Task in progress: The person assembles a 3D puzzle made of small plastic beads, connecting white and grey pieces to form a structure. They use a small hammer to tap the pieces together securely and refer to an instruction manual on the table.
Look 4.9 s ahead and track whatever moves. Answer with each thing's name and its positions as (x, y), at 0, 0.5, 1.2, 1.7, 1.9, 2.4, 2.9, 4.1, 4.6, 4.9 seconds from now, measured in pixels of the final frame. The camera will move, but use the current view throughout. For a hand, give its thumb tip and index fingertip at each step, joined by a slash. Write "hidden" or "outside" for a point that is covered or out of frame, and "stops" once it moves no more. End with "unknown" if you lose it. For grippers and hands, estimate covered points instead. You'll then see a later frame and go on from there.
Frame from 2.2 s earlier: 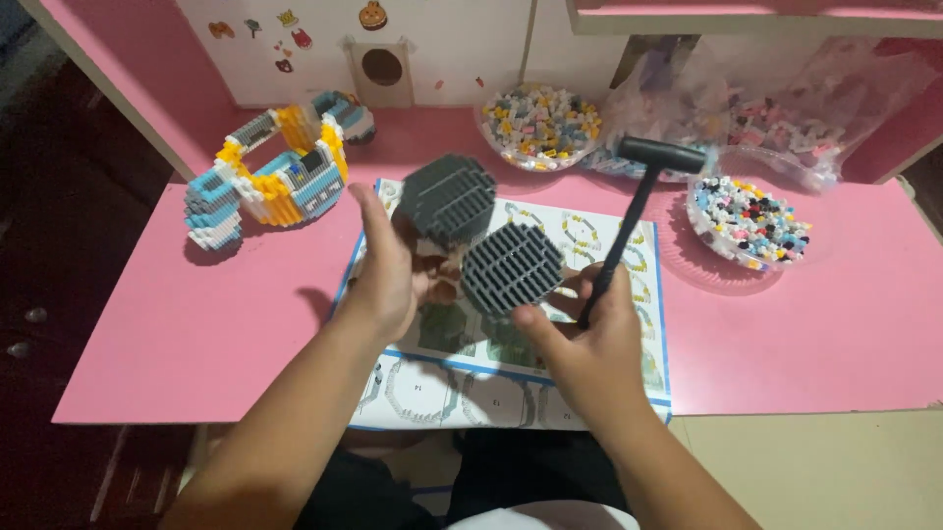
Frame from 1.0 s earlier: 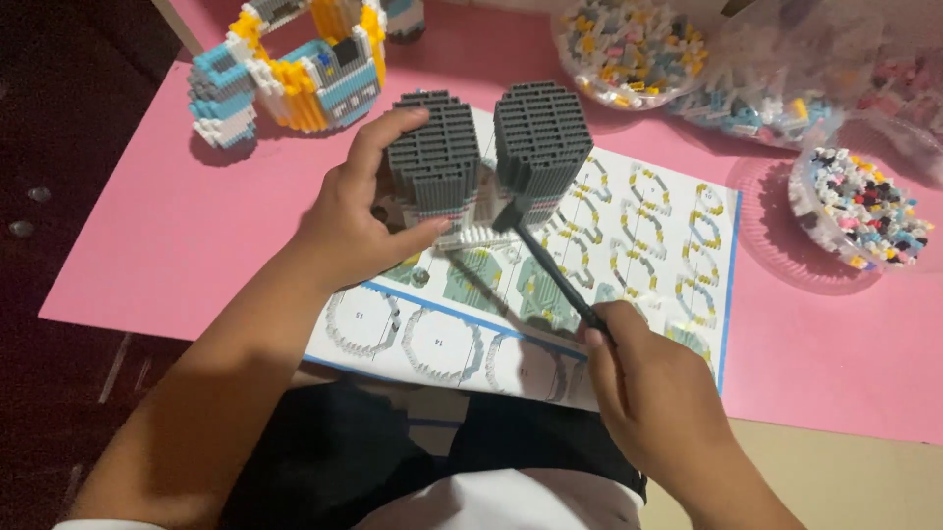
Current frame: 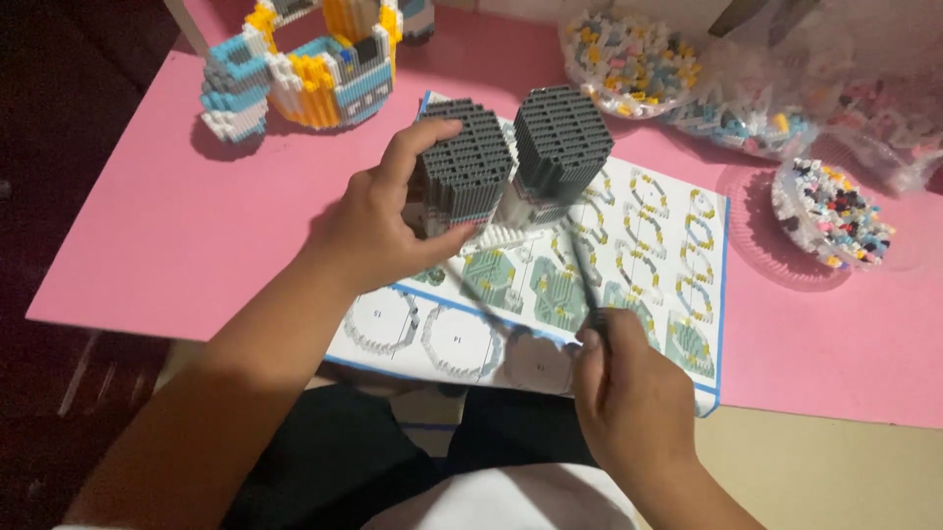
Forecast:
small black hammer: (582, 265) (539, 275) (730, 225) (646, 217) (643, 204) hidden hidden hidden hidden outside
left hand: (471, 239)/(457, 133) (459, 233)/(452, 135) (451, 204)/(424, 111) (449, 194)/(428, 114) (448, 191)/(428, 112) (455, 193)/(438, 114) (475, 233)/(457, 132) (464, 237)/(432, 199) (459, 243)/(445, 195) (464, 242)/(447, 195)
right hand: (577, 344)/(580, 342) (570, 346)/(575, 350) (744, 312)/(718, 328) (660, 259)/(694, 261) (653, 237)/(703, 225) (583, 266)/(639, 84) (577, 239)/(607, 154) (852, 295)/(850, 312) outside (882, 283)/(844, 344)

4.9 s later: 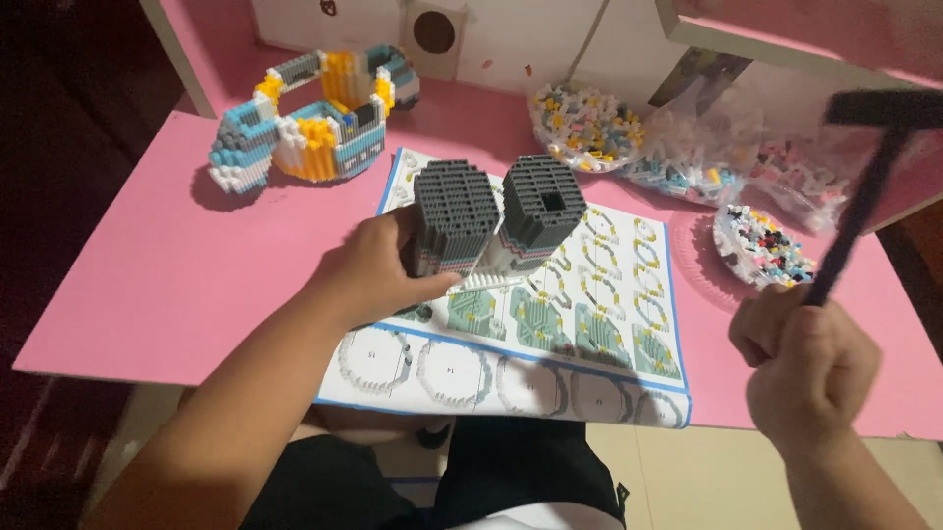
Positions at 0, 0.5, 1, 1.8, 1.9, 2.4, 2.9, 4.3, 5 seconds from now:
grey and white two-legged block structure: (494, 221) (505, 261) (479, 260) (481, 257) (488, 260) (476, 259) (477, 266) (577, 272) (397, 297)
small black hammer: (862, 199) (618, 261) (617, 216) stops
small dark grey block piece: hidden hidden hidden hidden hidden hidden hidden (590, 221) (552, 236)
left hand: (458, 285)/(440, 243) (451, 314)/(460, 226) (450, 297)/(449, 220) (454, 274)/(450, 219) (468, 288)/(459, 220) (451, 270)/(450, 220) (452, 249)/(459, 227) (436, 268)/(456, 227) (400, 270)/(408, 283)
right hand: (802, 306)/(782, 358) (639, 304)/(659, 332) (591, 254)/(597, 265) (567, 291)/(569, 254) (572, 301)/(554, 219) (557, 287)/(543, 225) (562, 279)/(556, 219) (675, 287)/(674, 232) (604, 307)/(592, 224)

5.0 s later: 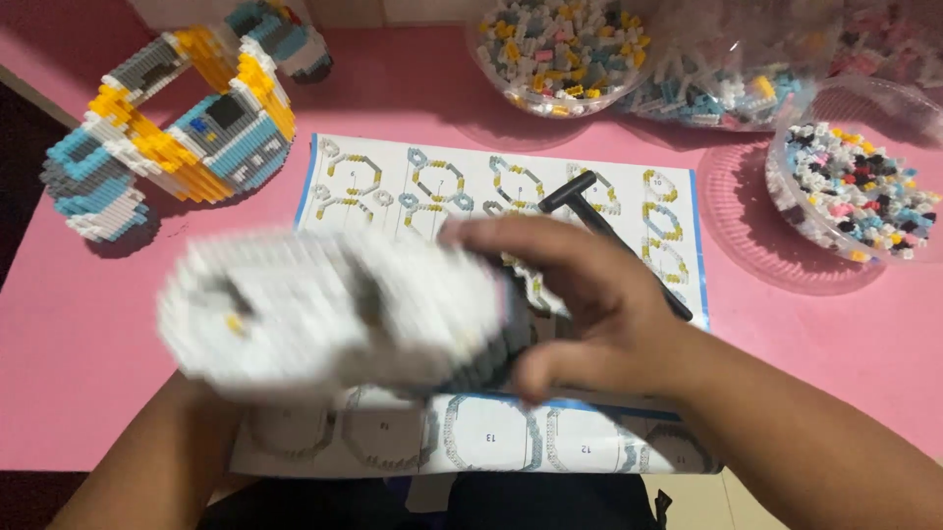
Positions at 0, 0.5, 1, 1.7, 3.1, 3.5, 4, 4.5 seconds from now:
grey and white two-legged block structure: (346, 312) (129, 167) (269, 188) (389, 248) (435, 184) (454, 228) (446, 238) (441, 227)
small dark grey block piece: (461, 248) (460, 247) (504, 301) (507, 275) (596, 148) (667, 184) (539, 259) (512, 260)
left hand: (339, 283)/(361, 292) (82, 259)/(254, 180) (177, 215)/(275, 190) (280, 213)/(372, 307) (494, 261)/(423, 69) (500, 278)/(454, 154) (493, 320)/(478, 221) (489, 289)/(471, 256)
right hand: (516, 377)/(487, 240) (481, 254)/(481, 248) (521, 317)/(540, 318) (511, 292)/(543, 272) (584, 183)/(592, 131) (652, 244)/(654, 169) (551, 297)/(561, 279) (547, 293)/(537, 287)

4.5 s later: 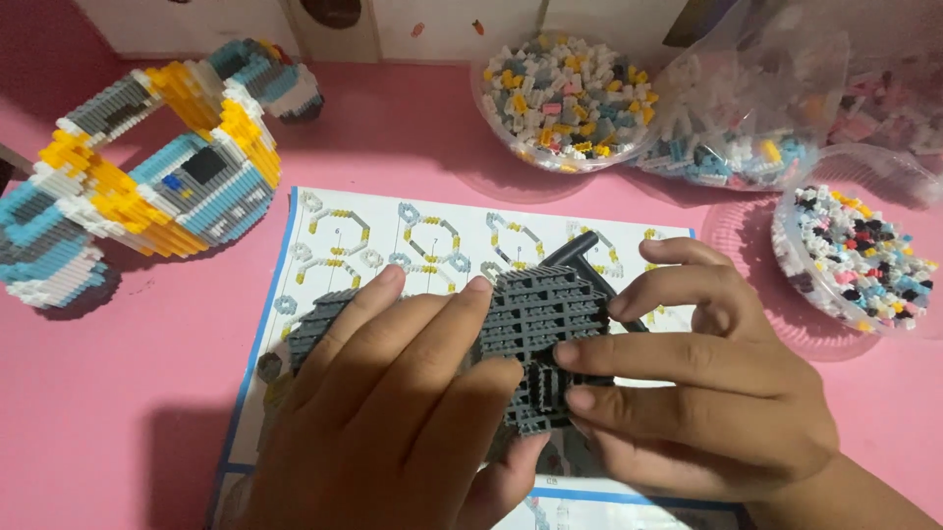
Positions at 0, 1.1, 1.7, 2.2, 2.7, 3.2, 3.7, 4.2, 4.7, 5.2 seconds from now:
grey and white two-legged block structure: (464, 339) (466, 329) (447, 265) (448, 266) (453, 268) (460, 276) stops
small dark grey block piece: (550, 386) (548, 370) (530, 267) (532, 265) (535, 278) (537, 294) (534, 298) (542, 295) (536, 298) (533, 298)
left hand: (522, 415)/(501, 376) (527, 374)/(498, 324) (482, 318)/(506, 280) (463, 302)/(509, 279) (486, 339)/(516, 297) (483, 341)/(519, 308) (482, 330)/(522, 314) (473, 326)/(507, 286) (483, 331)/(512, 298) (483, 332)/(514, 307)
right hand: (582, 413)/(570, 403) (569, 406)/(557, 395) (578, 369)/(550, 289) (549, 333)/(547, 276) (560, 311)/(553, 287) (596, 344)/(551, 308) (595, 340)/(542, 310) (660, 348)/(596, 287) (617, 363)/(555, 313) (611, 373)/(554, 311)

